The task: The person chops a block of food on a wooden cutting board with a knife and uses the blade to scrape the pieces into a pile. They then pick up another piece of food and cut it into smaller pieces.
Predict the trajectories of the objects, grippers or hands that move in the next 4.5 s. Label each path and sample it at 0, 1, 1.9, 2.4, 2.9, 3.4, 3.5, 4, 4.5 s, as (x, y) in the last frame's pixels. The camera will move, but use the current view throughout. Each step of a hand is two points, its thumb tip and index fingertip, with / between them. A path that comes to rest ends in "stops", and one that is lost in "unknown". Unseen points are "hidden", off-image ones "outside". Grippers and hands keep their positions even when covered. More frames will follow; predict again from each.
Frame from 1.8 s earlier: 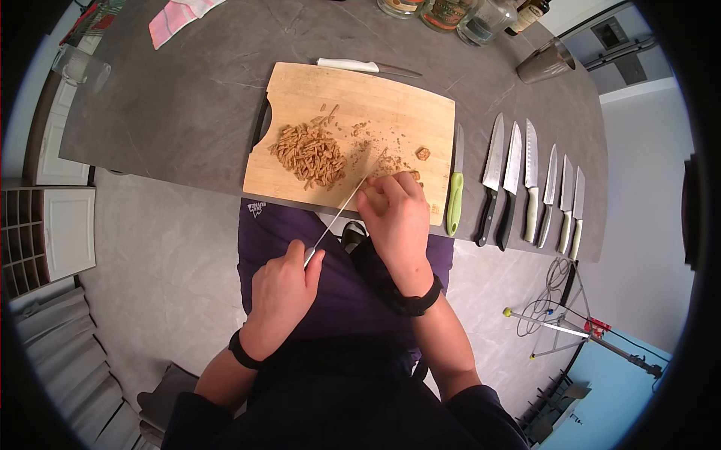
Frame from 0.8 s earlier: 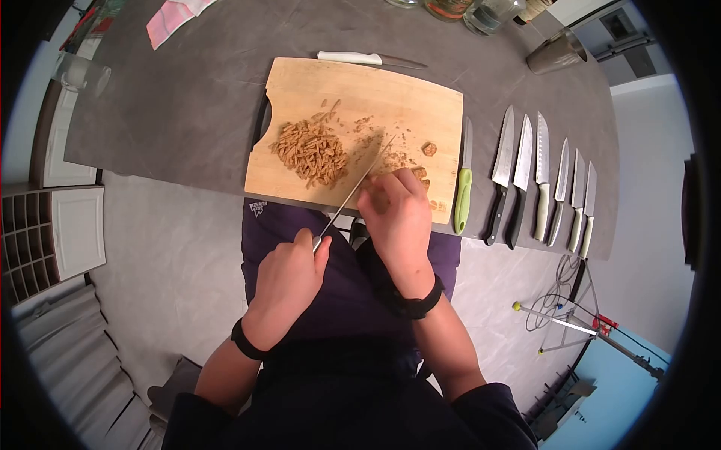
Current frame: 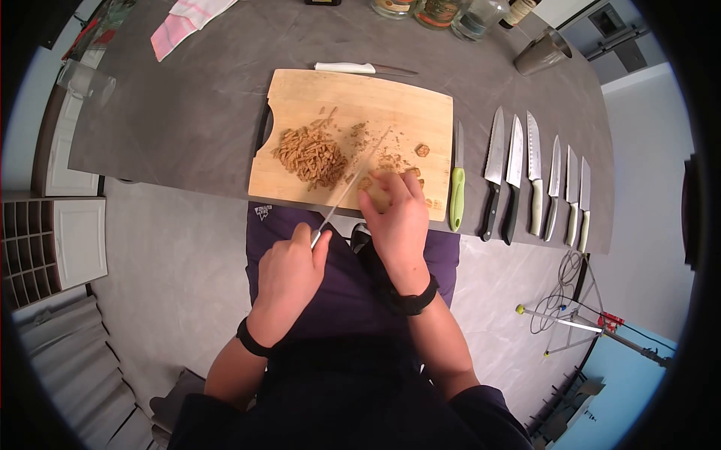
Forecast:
chef's knife with pale handle: (340, 200) (346, 208) (359, 191) (353, 194) (349, 202) (349, 205) (350, 203) (368, 180) (345, 188)
left hand: (327, 233)/(306, 248) (332, 242)/(309, 255) (344, 222)/(322, 235) (339, 226)/(317, 238) (337, 235)/(314, 248) (336, 236)/(314, 250) (337, 234)/(316, 247) (353, 211)/(330, 222) (331, 224)/(311, 235)

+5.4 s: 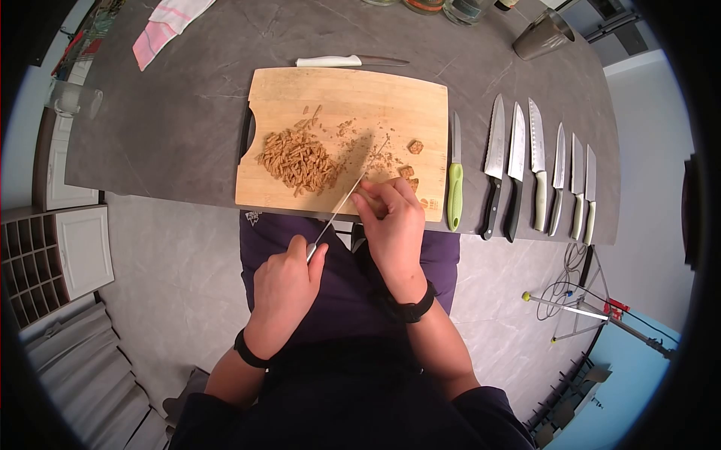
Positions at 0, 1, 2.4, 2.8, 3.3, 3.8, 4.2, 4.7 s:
chef's knife with pale handle: (337, 211) (343, 202) (331, 220) (323, 217) (324, 220) (325, 221) (342, 195) (333, 201)
left hand: (324, 247)/(302, 261) (328, 239)/(306, 252) (319, 256)/(297, 271) (316, 249)/(295, 266) (314, 253)/(293, 266) (314, 255)/(292, 268) (328, 229)/(307, 241) (322, 239)/(300, 255)

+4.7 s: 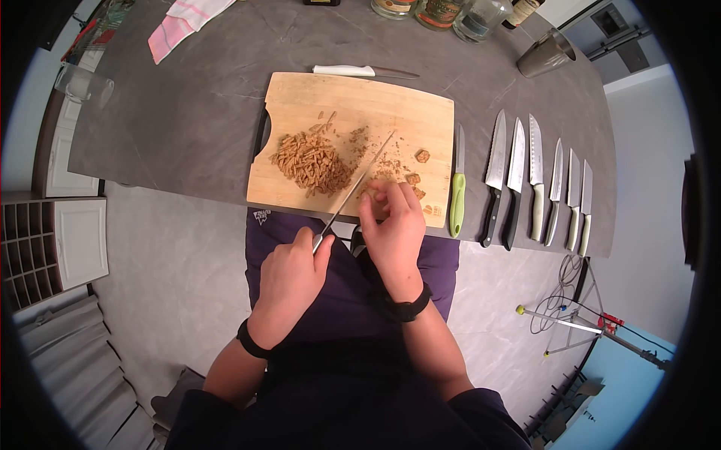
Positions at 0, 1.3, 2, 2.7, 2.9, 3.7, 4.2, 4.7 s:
chef's knife with pale handle: (344, 202) (336, 218) (334, 219) (340, 212) (344, 208) (335, 200) (332, 208) (326, 206)
left hand: (331, 239)/(308, 253) (324, 251)/(303, 264) (322, 253)/(299, 265) (327, 243)/(304, 258) (331, 239)/(307, 254) (325, 234)/(303, 249) (321, 242)/(300, 257) (315, 243)/(296, 257)

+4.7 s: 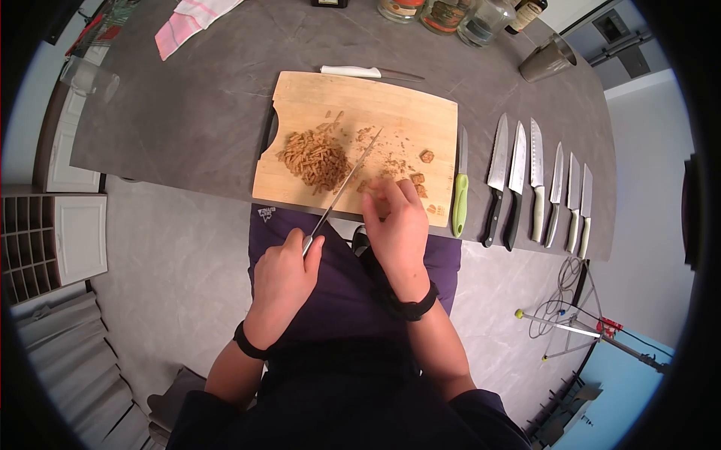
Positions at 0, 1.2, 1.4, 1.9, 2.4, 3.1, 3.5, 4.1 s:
chef's knife with pale handle: (332, 204) (326, 205) (329, 205) (339, 210) (340, 211) (344, 209) (354, 195) (350, 196)
small brown food chunk: (427, 156) (400, 175) (372, 187) (370, 194) (373, 188) stops
left hand: (320, 239)/(301, 253) (314, 242)/(295, 257) (316, 242)/(297, 255) (325, 246)/(306, 258) (328, 244)/(308, 258) (332, 243)/(311, 257) (341, 226)/(320, 240) (338, 231)/(316, 246)
right hand: (368, 198)/(372, 188) (400, 183)/(405, 178) (374, 195)/(378, 187) (368, 203)/(380, 192) (369, 197)/(374, 186) stops

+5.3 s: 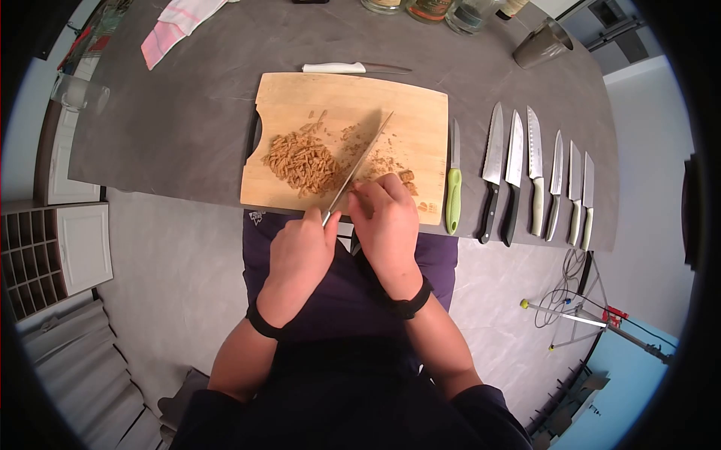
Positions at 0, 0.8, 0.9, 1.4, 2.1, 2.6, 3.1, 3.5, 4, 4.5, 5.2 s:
left hand: (335, 216)/(316, 229) (332, 230)/(312, 241) (332, 231)/(312, 240) (334, 230)/(314, 242) (342, 217)/(322, 231) (336, 212)/(318, 226) (337, 224)/(318, 238) (336, 228)/(317, 240) (342, 217)/(322, 231) (338, 206)/(318, 220) (339, 225)/(319, 236)

